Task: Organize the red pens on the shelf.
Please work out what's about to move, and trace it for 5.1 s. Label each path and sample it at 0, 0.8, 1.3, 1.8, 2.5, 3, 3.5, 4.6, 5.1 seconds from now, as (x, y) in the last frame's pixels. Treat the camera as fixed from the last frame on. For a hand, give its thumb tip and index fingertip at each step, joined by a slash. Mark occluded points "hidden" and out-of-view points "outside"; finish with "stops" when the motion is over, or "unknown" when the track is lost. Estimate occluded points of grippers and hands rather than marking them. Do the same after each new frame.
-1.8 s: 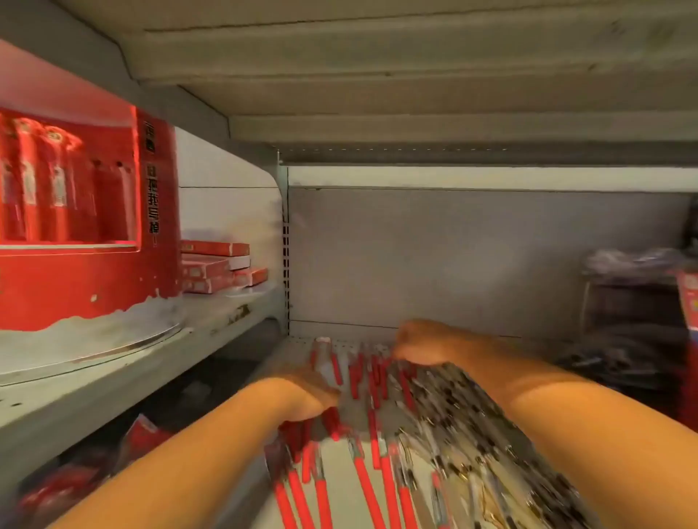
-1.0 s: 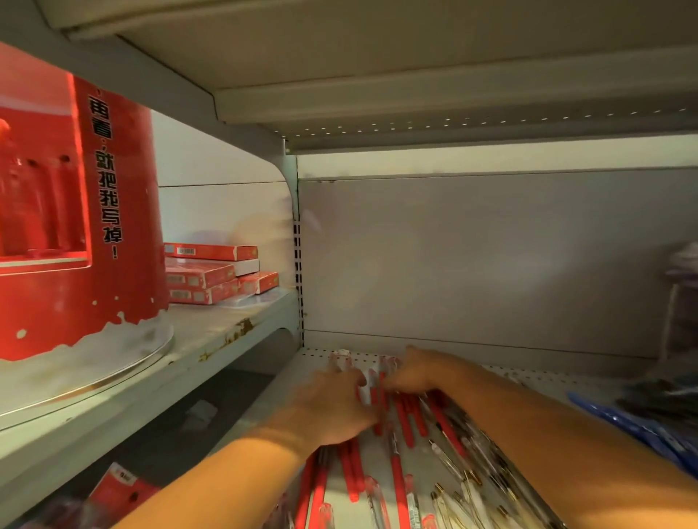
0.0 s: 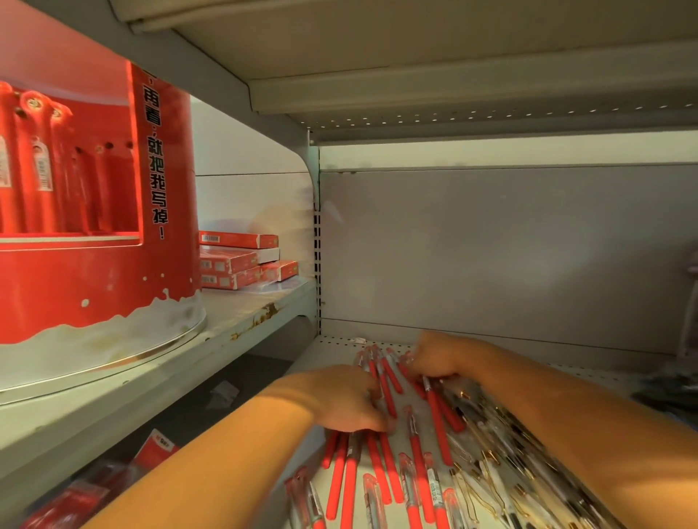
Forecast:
bunch of red pens: (369, 447) (385, 460) (367, 462) (365, 466) (352, 466) (357, 469) (377, 506) (345, 486) (355, 478)
red pen: hidden hidden hidden hidden (404, 353) (425, 367) (447, 383) stops
left hand: (396, 420)/(381, 415) (413, 347)/(423, 366) (368, 408)/(366, 408) (356, 432)/(329, 429) (310, 449)/(304, 453) (378, 399)/(356, 383) (412, 446)/(395, 400) (394, 391)/(390, 424) (400, 406)/(392, 389)
right hand: (409, 371)/(419, 376) (422, 366)/(403, 365) (423, 380)/(425, 384) (403, 409)/(417, 409) (398, 368)/(419, 398) (373, 427)/(396, 462) outside outside/(326, 459) (429, 394)/(386, 383)

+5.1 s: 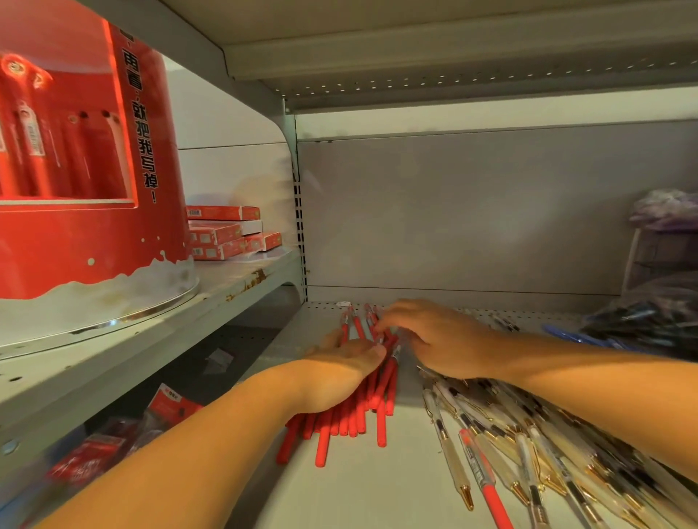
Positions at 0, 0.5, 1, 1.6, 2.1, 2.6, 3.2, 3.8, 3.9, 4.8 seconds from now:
bunch of red pens: (349, 409) (350, 413) (348, 410) (370, 414) (369, 415) (360, 415) (359, 414) (346, 412) (350, 411) (330, 408)
red pen: (487, 489) (487, 489) (487, 489) (505, 511) (500, 509) (469, 470) (395, 421) hidden hidden hidden
red pen: (426, 328) (426, 328) (426, 328) (426, 328) (426, 328) (426, 328) (426, 328) (427, 327) (427, 327) (354, 363)
left hand: (385, 346)/(377, 336) (389, 363)/(370, 345) (390, 375)/(380, 335) (434, 403)/(397, 353) (415, 401)/(390, 361) (406, 396)/(385, 372) (408, 380)/(365, 335) (387, 396)/(357, 343) (396, 384)/(358, 341) (333, 338)/(338, 337)
right hand: (410, 336)/(372, 330) (399, 364)/(381, 363) (388, 363)/(364, 359) (458, 461)/(471, 447) (455, 443)/(492, 436) (433, 381)/(440, 399) (414, 367)/(403, 369) (399, 328)/(397, 331) (418, 313)/(413, 312) (352, 335)/(355, 327)

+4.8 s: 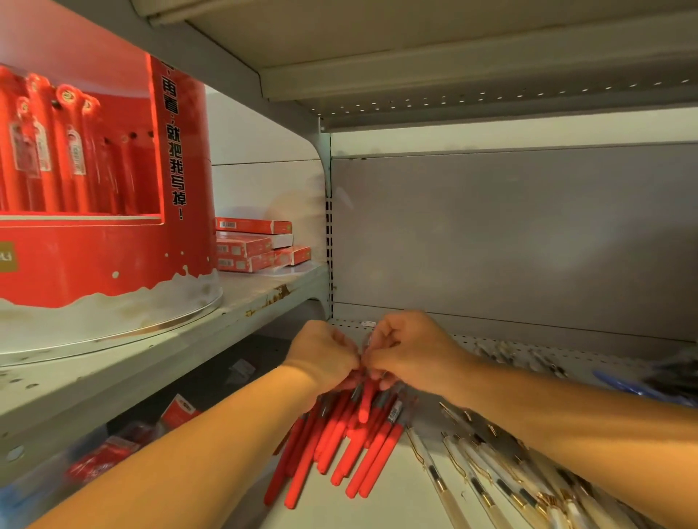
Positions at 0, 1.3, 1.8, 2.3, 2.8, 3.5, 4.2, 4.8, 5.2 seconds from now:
bunch of red pens: (340, 438) (372, 440) (359, 438) (353, 448) (355, 459) (357, 439) (371, 441) (372, 437) (369, 433)
left hand: (349, 363)/(355, 363) (428, 414)/(363, 364) (388, 389)/(352, 359) (405, 411)/(396, 370) (415, 435)/(398, 382) outside/(382, 405) (379, 514)/(393, 417) (382, 504)/(391, 410) (379, 492)/(393, 404)
right hand: (368, 363)/(371, 355) (391, 322)/(403, 312) (380, 375)/(376, 375) (409, 407)/(390, 381) (406, 495)/(385, 402) (378, 445)/(358, 367) (376, 367)/(362, 376) (358, 317)/(345, 343) (353, 317)/(335, 369)

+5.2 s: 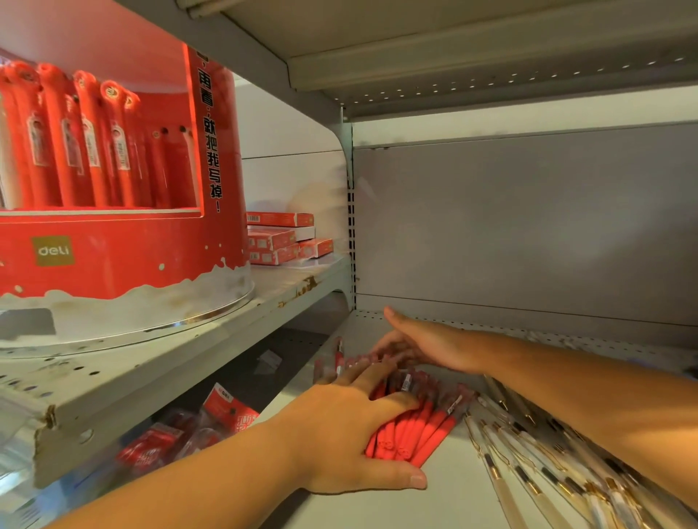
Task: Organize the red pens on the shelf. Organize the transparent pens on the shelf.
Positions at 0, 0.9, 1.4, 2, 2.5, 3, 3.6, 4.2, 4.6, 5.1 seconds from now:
bunch of red pens: (406, 421) (402, 422) (404, 416) hidden hidden hidden (368, 411) (365, 406) stops
bunch of transparent pens: (551, 458) (551, 458) (551, 458) (551, 458) (551, 458) (551, 458) (551, 458) outside outside outside
left hand: (422, 478)/(429, 392) (415, 493)/(415, 384) (418, 482)/(427, 375) unknown
right hand: (384, 307)/(366, 359) (347, 313)/(337, 355) (386, 349)/(374, 355) unknown

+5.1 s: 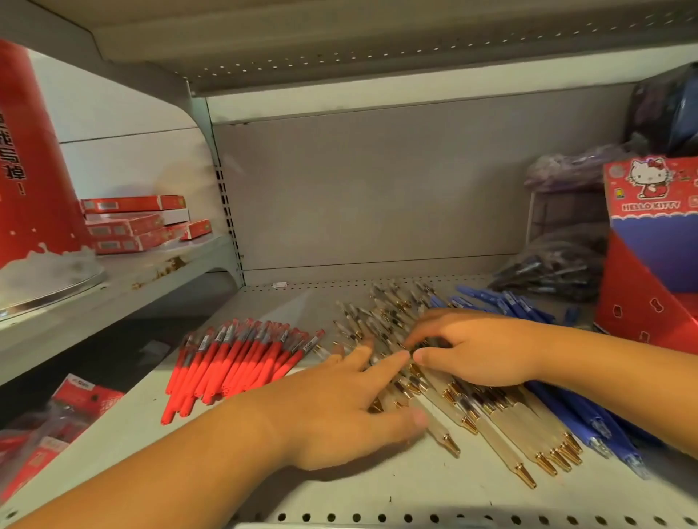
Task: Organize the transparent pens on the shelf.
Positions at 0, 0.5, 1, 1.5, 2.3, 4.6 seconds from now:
bunch of transparent pens: (428, 376) (425, 380) (403, 376) (396, 377) (366, 373) (352, 363)
left hand: (424, 427)/(414, 347) (456, 472)/(413, 369) (391, 413)/(383, 365) (431, 437)/(416, 332) (384, 407)/(403, 378) (410, 400)/(409, 351)
right hand: (409, 352)/(395, 347) (404, 363)/(403, 334) (386, 367)/(391, 349) (408, 361)/(392, 320) (440, 403)/(427, 382) (379, 230)/(391, 231)

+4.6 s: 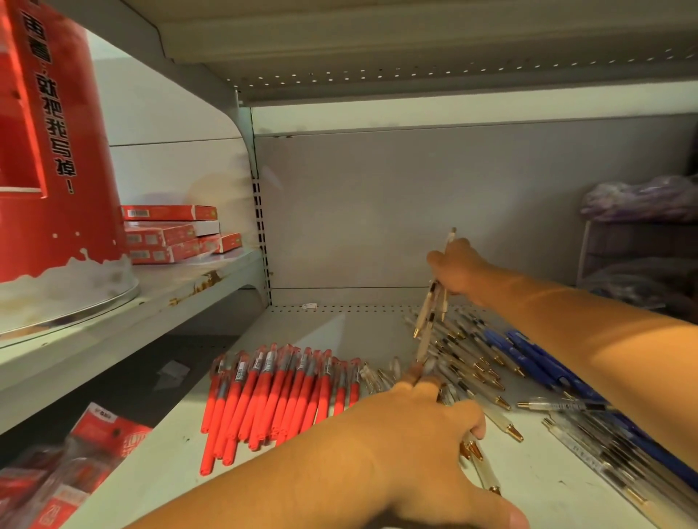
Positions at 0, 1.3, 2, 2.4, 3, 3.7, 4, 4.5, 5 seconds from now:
bunch of transparent pens: (431, 409) (444, 416) (454, 427) (449, 427) (445, 410) (440, 415) (432, 405) (415, 395) (410, 399)
transparent pen with gold tip: (567, 405) (567, 405) hidden hidden (563, 407) (484, 446) hidden hidden hidden
left hand: (523, 466)/(498, 397) (530, 503)/(454, 401) outside/(483, 383) (516, 514)/(486, 408) (515, 463)/(481, 410) (506, 486)/(458, 370) (527, 490)/(481, 432) (482, 452)/(461, 413) (485, 458)/(458, 413)
right hand: (431, 253)/(441, 255) (471, 403)/(453, 390) (486, 504)/(437, 408) (495, 480)/(455, 426) (560, 403)/(542, 408) (467, 373)/(457, 372) (451, 378)/(452, 349) (431, 373)/(456, 371) (440, 376)/(465, 371)

